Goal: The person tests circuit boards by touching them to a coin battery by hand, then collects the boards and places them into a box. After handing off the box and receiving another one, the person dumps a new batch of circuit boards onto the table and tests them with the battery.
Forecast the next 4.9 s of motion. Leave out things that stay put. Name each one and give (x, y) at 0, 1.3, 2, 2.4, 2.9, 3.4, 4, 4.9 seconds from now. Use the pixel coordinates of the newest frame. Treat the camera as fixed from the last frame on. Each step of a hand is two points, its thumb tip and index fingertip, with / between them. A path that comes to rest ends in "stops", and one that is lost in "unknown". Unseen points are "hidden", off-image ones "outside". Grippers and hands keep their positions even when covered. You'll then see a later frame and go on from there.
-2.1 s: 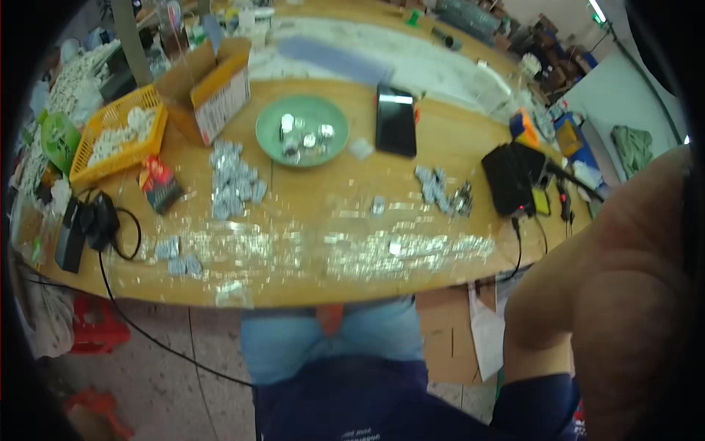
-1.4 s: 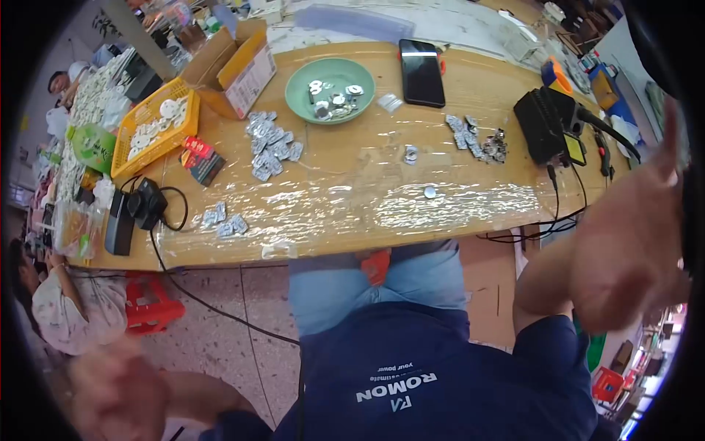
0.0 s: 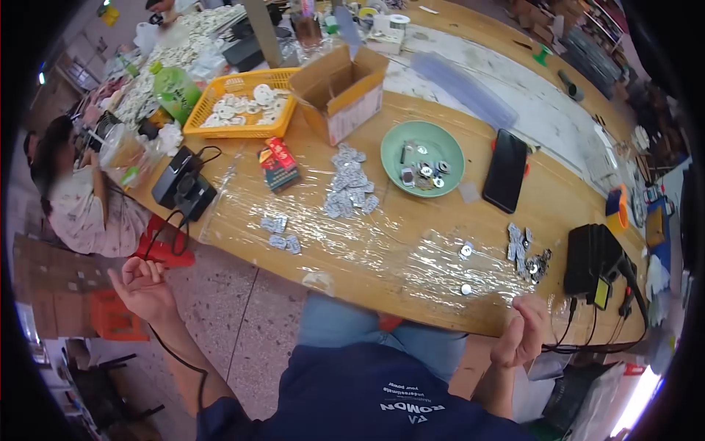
black corded device with green label: (194, 196) (178, 232) (192, 262) (161, 173) (180, 166) (215, 201) (220, 207) (190, 222)
black rectangular power bank: (173, 176) (173, 176) (173, 176) (173, 176) (181, 179) (225, 208) (233, 214) (220, 214)
left hand: (116, 280)/(138, 266) (136, 246)/(152, 236) (220, 273)/(185, 236) (179, 189)/(161, 154) (189, 175)/(187, 143) (212, 218)/(222, 179) (219, 226)/(232, 179) (230, 184)/(207, 151)
right hand: (523, 322)/(520, 306) (529, 341)/(531, 328) (489, 329)/(486, 316) (452, 346)/(450, 341) (428, 337)/(426, 334) (419, 336)/(414, 330) (415, 332)/(411, 327) (175, 333)/(173, 307)

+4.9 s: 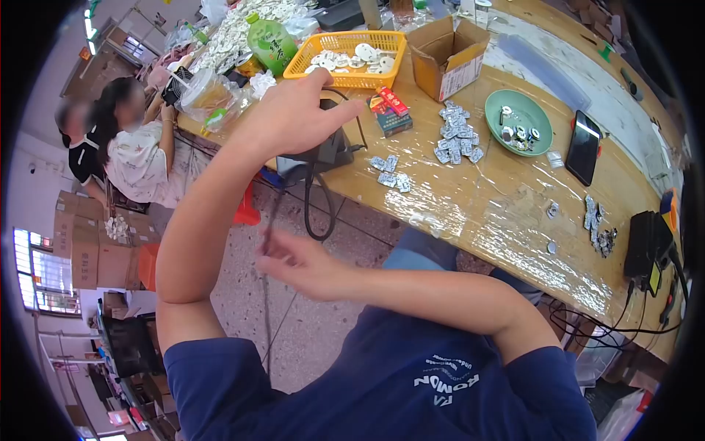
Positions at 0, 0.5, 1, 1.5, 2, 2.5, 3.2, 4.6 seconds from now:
black corded device with green label: (306, 143) (307, 125) (337, 155) (327, 161) (337, 156) (356, 142) (345, 126) (345, 126)
left hand: (361, 108)/(328, 82) (359, 95)/(342, 74) (372, 142)/(351, 95) (349, 152)/(350, 107) (345, 159)/(353, 99) (326, 155)/(358, 105) (404, 48)/outside (520, 229)/(529, 214)
right hand: (258, 266)/(257, 240) (313, 349)/(327, 340) (270, 293)/(261, 286) (290, 300)/(298, 298) (299, 293)/(314, 281) (467, 307)/(475, 296) (527, 312)/(538, 297) (553, 252)/(564, 251)

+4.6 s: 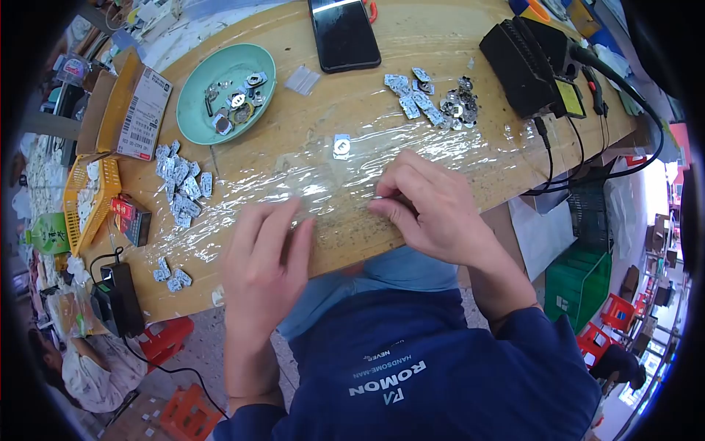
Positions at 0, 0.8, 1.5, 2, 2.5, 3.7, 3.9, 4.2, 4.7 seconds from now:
silver coin battery: hidden (346, 235) (329, 241) hidden hidden hidden hidden hidden hidden
small white circuit board: (342, 147) (319, 236) (322, 245) (335, 254) (343, 256) (339, 250) (340, 251) stops
left hand: (307, 227)/(299, 204) (333, 255)/(308, 211) (336, 256)/(319, 220) (333, 270)/(322, 228) (337, 270)/(323, 239) (339, 265)/(323, 253) (350, 271)/(320, 244) (348, 278)/(313, 232) (345, 271)/(323, 233)
right hand: (380, 203)/(393, 193) (360, 241)/(354, 231) (342, 243)/(339, 239) (348, 257)/(341, 246) (351, 247)/(350, 253) (352, 242)/(350, 245) (351, 243)/(351, 245) (354, 250)/(360, 255) (364, 242)/(372, 253)

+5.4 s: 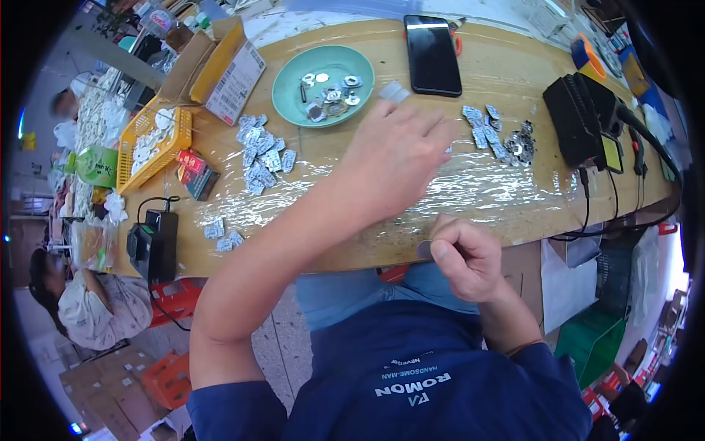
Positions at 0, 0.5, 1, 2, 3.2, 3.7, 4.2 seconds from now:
silver coin battery: (425, 250) (416, 245) (388, 249) hidden (383, 240) (375, 236) hidden
small white circuit board: (236, 238) (236, 238) (317, 251) (379, 239) (365, 236) stops
left hand: (441, 153)/(447, 134) (232, 237)/(221, 220) (308, 243)/(306, 234) (369, 245)/(374, 223) (366, 249)/(373, 216) (360, 239)/(373, 219) (374, 250)/(382, 222)
right hand: (435, 248)/(435, 256) (425, 242)/(427, 249) (402, 247)/(404, 249) (394, 236)/(395, 239) (393, 247)/(391, 237) (386, 243)/(387, 236) (388, 243)/(387, 236)

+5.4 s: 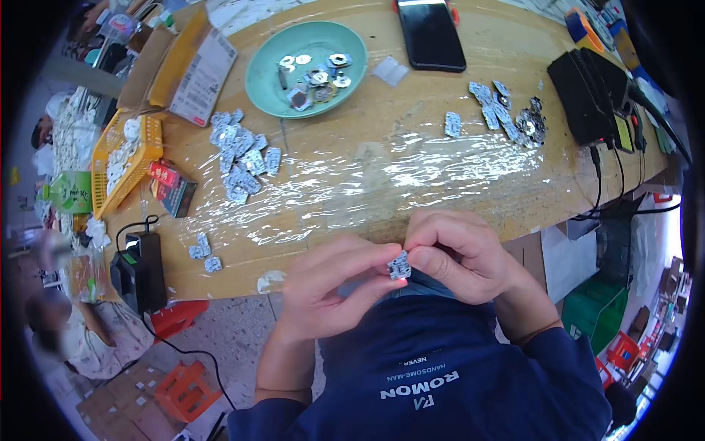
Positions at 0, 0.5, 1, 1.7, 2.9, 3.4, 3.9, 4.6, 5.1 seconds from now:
small white circuit board: (399, 266) (250, 217) hidden hidden hidden hidden hidden hidden hidden
small white circuit board: (196, 252) hidden hidden hidden hidden (186, 253) (387, 250) (393, 253) (390, 263)
left hand: (398, 280)/(399, 247) (267, 235)/(247, 201) (192, 250)/(180, 239) (147, 434)/(58, 355) (193, 252)/(178, 248) (192, 251)/(184, 259) (375, 255)/(377, 243) (379, 262)/(391, 237) (371, 260)/(386, 247)
right hand: (412, 265)/(415, 262) (424, 238)/(423, 242) (418, 239)/(418, 244) (423, 247)/(421, 247) (413, 249)/(417, 249) (412, 245)/(412, 244) (415, 240)/(415, 238) (405, 244)/(408, 247) (405, 253)/(406, 255)

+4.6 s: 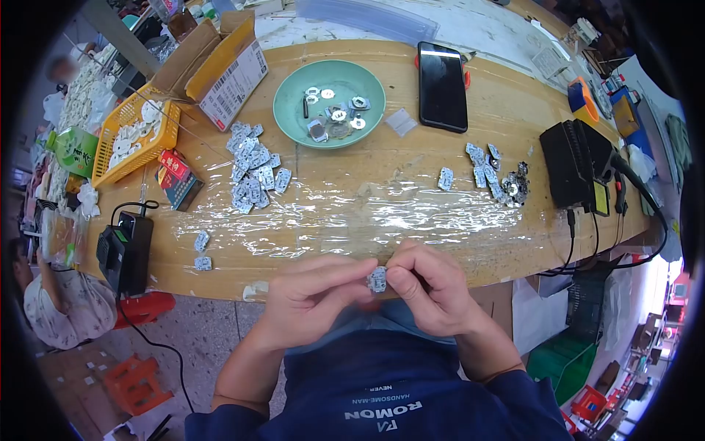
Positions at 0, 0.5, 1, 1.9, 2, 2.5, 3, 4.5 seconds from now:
small white circuit board: (378, 280) (374, 288) (375, 288) (377, 295) (376, 293) (258, 209) hidden hidden
small white circuit board: (202, 240) (202, 240) (202, 240) (202, 240) (202, 240) (202, 240) (202, 240) (373, 281)
left hand: (364, 287)/(379, 265) (356, 285)/(373, 274) (358, 288)/(376, 269) (377, 310)/(382, 274) (376, 308)/(381, 274) (259, 226)/(254, 189) (187, 229)/(179, 220) (365, 282)/(369, 269)
right hand: (390, 273)/(392, 277) (389, 281)/(389, 283) (389, 283)/(392, 284) (389, 290)/(392, 285) (389, 288)/(393, 286) (417, 270)/(412, 279) (411, 274)/(408, 279) (385, 276)/(387, 277)

